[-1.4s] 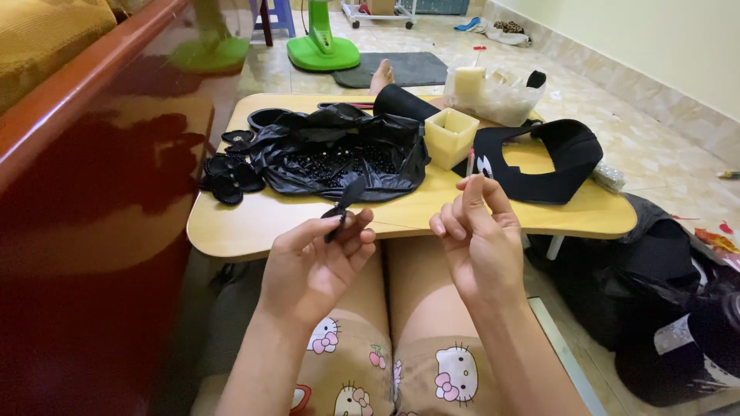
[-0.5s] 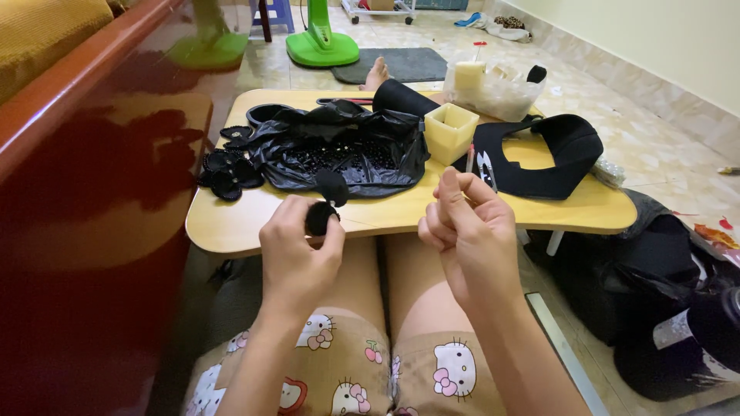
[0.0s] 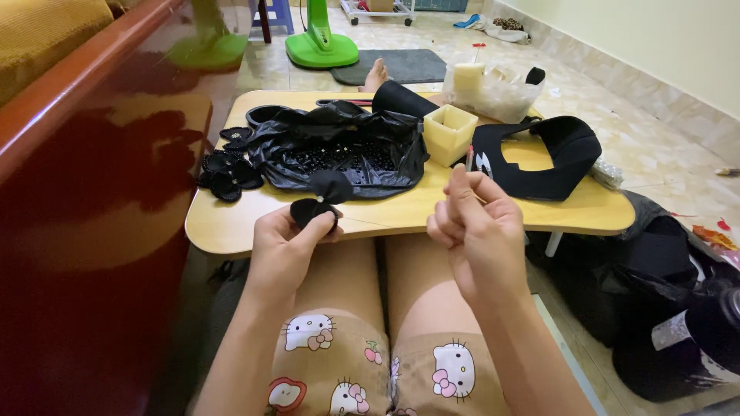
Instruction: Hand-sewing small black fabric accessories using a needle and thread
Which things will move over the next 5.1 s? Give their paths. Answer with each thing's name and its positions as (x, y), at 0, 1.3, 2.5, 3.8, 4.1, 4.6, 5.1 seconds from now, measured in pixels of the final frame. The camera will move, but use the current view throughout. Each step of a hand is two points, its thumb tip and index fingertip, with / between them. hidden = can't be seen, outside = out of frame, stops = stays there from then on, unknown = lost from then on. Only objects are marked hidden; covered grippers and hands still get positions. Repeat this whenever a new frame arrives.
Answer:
black fabric two-petal bow: (320, 199) (356, 206) (364, 220) (366, 225) (357, 216) (359, 207) (296, 189)
sewing needle with thread: hidden (391, 218) (376, 232) (374, 234) (370, 229) (406, 202) (440, 175)
left hand: (331, 214)/(334, 223) (356, 220)/(364, 225) (365, 230)/(368, 239) (361, 235)/(368, 246) (351, 222)/(360, 231) (360, 223)/(369, 227) (313, 191)/(315, 201)
right hand: (462, 165)/(447, 190) (390, 213)/(384, 221) (388, 220)/(378, 232) (385, 223)/(375, 234) (369, 234)/(360, 221) (360, 232)/(354, 229) (443, 182)/(421, 189)

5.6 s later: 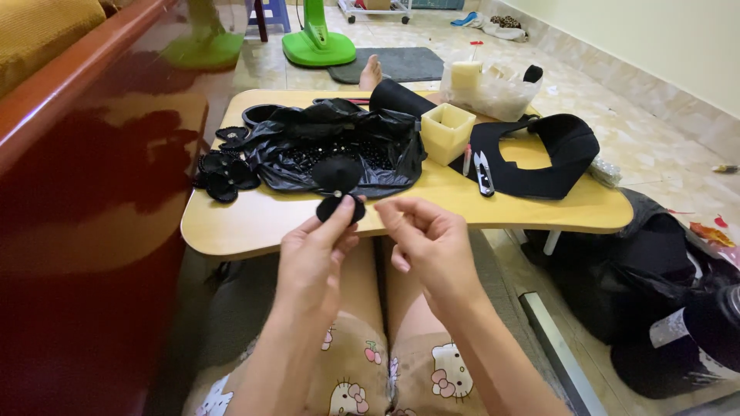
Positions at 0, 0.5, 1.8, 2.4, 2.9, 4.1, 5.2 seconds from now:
black fabric two-petal bow: (339, 191) (359, 202) (352, 236) (339, 237) (356, 240) (358, 241) (351, 237)
sewing needle with thread: (430, 190) (421, 204) (432, 211) hidden hidden hidden hidden
left hand: (355, 196)/(354, 204) (384, 211)/(378, 213) (385, 220)/(378, 223) (364, 229)/(363, 233) (382, 240)/(382, 244) (381, 241)/(378, 248) (369, 232)/(371, 238)
right hand: (382, 203)/(376, 206) (395, 207)/(393, 210) (390, 221)/(396, 222) (447, 189)/(432, 206) (450, 185)/(434, 202) (448, 184)/(437, 201) (444, 186)/(436, 205)

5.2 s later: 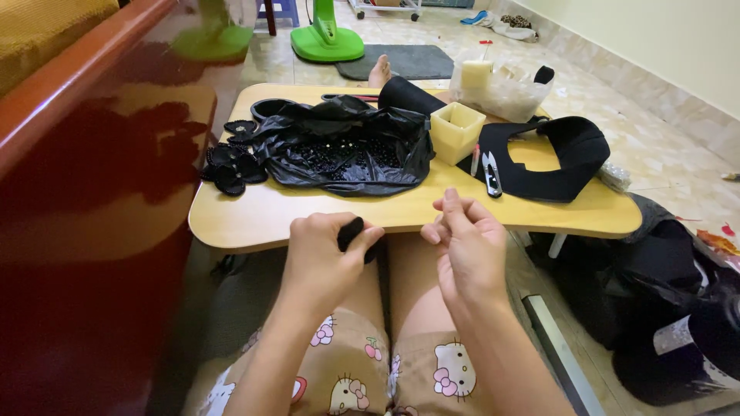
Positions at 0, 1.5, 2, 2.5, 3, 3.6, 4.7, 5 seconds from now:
black fabric two-petal bow: (355, 235) (341, 233) (339, 234) (346, 234) (341, 227) (317, 187) (267, 174) (267, 178)
left hand: (374, 230)/(376, 236) (361, 227)/(363, 232) (361, 227)/(361, 232) (371, 230)/(367, 232) (366, 224)/(363, 222) (332, 181)/(331, 178) (281, 162)/(279, 160) (282, 165)/(279, 164)
right hand: (450, 185)/(442, 204) (478, 182)/(464, 197) (482, 182)/(468, 197) (494, 180)/(479, 194) (490, 171)/(476, 184) (445, 150)/(433, 163) (350, 126)/(346, 139) (348, 132)/(344, 145)

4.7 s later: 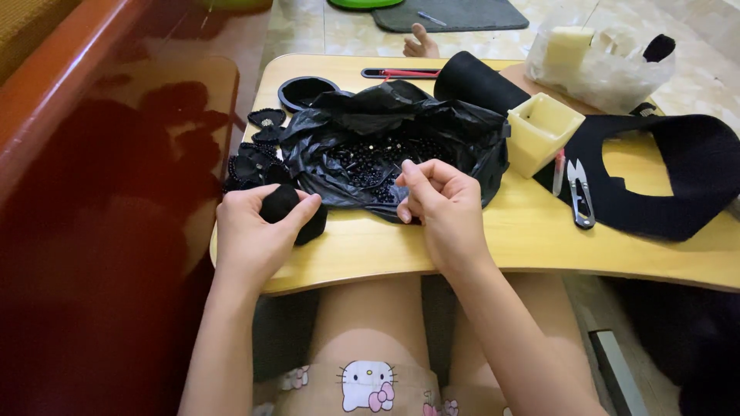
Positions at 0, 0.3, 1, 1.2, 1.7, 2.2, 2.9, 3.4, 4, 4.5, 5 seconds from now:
black fabric two-petal bow: (291, 213) (292, 219) (281, 224) (282, 223) (364, 236) stops
sewing needle with thread: (399, 165) (397, 172) (385, 184) (393, 179) (438, 168) (397, 173) (405, 178) (405, 180) (406, 177) (400, 176) (396, 179)
left hand: (310, 203)/(308, 201) (311, 209)/(308, 208) (301, 219)/(282, 190) (298, 220)/(278, 193) (323, 202)/(322, 199) (370, 189)/(367, 189) (369, 189)/(369, 191) (368, 190)/(368, 192) (368, 190)/(368, 192) (369, 191)/(366, 191) (364, 184)/(363, 184)
right hand: (404, 162)/(397, 179) (402, 170)/(395, 186) (395, 188)/(383, 186) (400, 187)/(390, 186) (452, 162)/(442, 166) (413, 180)/(406, 180) (418, 187)/(416, 182) (417, 189)/(415, 185) (420, 187)/(416, 182) (417, 182)/(413, 177) (413, 184)/(408, 184)

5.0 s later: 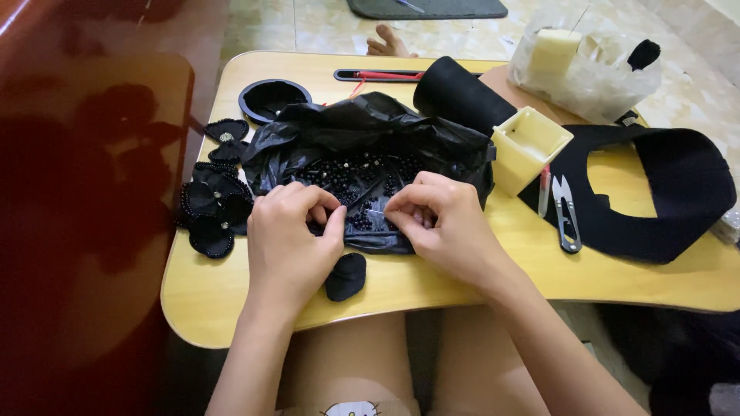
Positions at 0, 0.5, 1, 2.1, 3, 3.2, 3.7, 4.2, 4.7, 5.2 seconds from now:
sewing needle with thread: (376, 210) (370, 216) (370, 207) (366, 223) (364, 228) (363, 229) (361, 228) (382, 196) (382, 218) (368, 231)
left hand: (340, 214)/(338, 215) (337, 218)/(339, 216) (335, 230)/(356, 227) (326, 226)/(343, 236) (331, 226)/(344, 225) (332, 226)/(345, 226) (329, 225)/(334, 212) (356, 242)/(366, 236) (338, 234)/(344, 229) (340, 241)/(342, 239)
right hand: (395, 216)/(389, 216) (389, 224)/(383, 217) (390, 218)/(381, 206) (388, 223)/(380, 223) (383, 232)/(378, 230) (383, 231)/(378, 233) (381, 235)/(377, 233) (398, 212)/(389, 203) (400, 228)/(394, 222) (388, 235)/(382, 234)

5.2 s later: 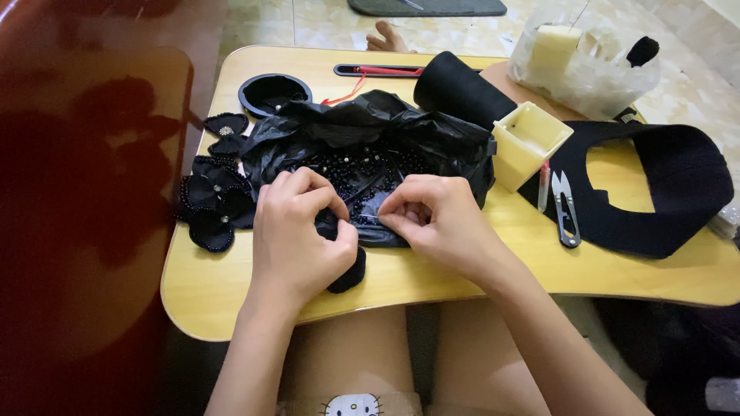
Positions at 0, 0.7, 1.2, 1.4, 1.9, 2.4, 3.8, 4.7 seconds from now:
black fabric two-petal bow: (345, 262) (345, 262) (345, 262) (345, 262) (345, 262) (345, 262) (345, 262) outside
sewing needle with thread: (369, 216) (367, 216) (366, 215) (363, 215) (363, 209) (377, 194) (393, 195) (500, 333)
left hand: (341, 226)/(343, 224) (339, 226)/(343, 222) (340, 226)/(342, 223) (340, 227)/(342, 224) (330, 224)/(332, 224) (330, 226)/(334, 224) (339, 205)/(341, 186) (491, 338)/(510, 357)
right hand: (389, 221)/(383, 219) (388, 221)/(380, 218) (386, 221)/(380, 217) (383, 220)/(377, 219) (381, 218)/(374, 208) (394, 202)/(386, 197) (404, 213)/(406, 198) (490, 349)/(515, 318)

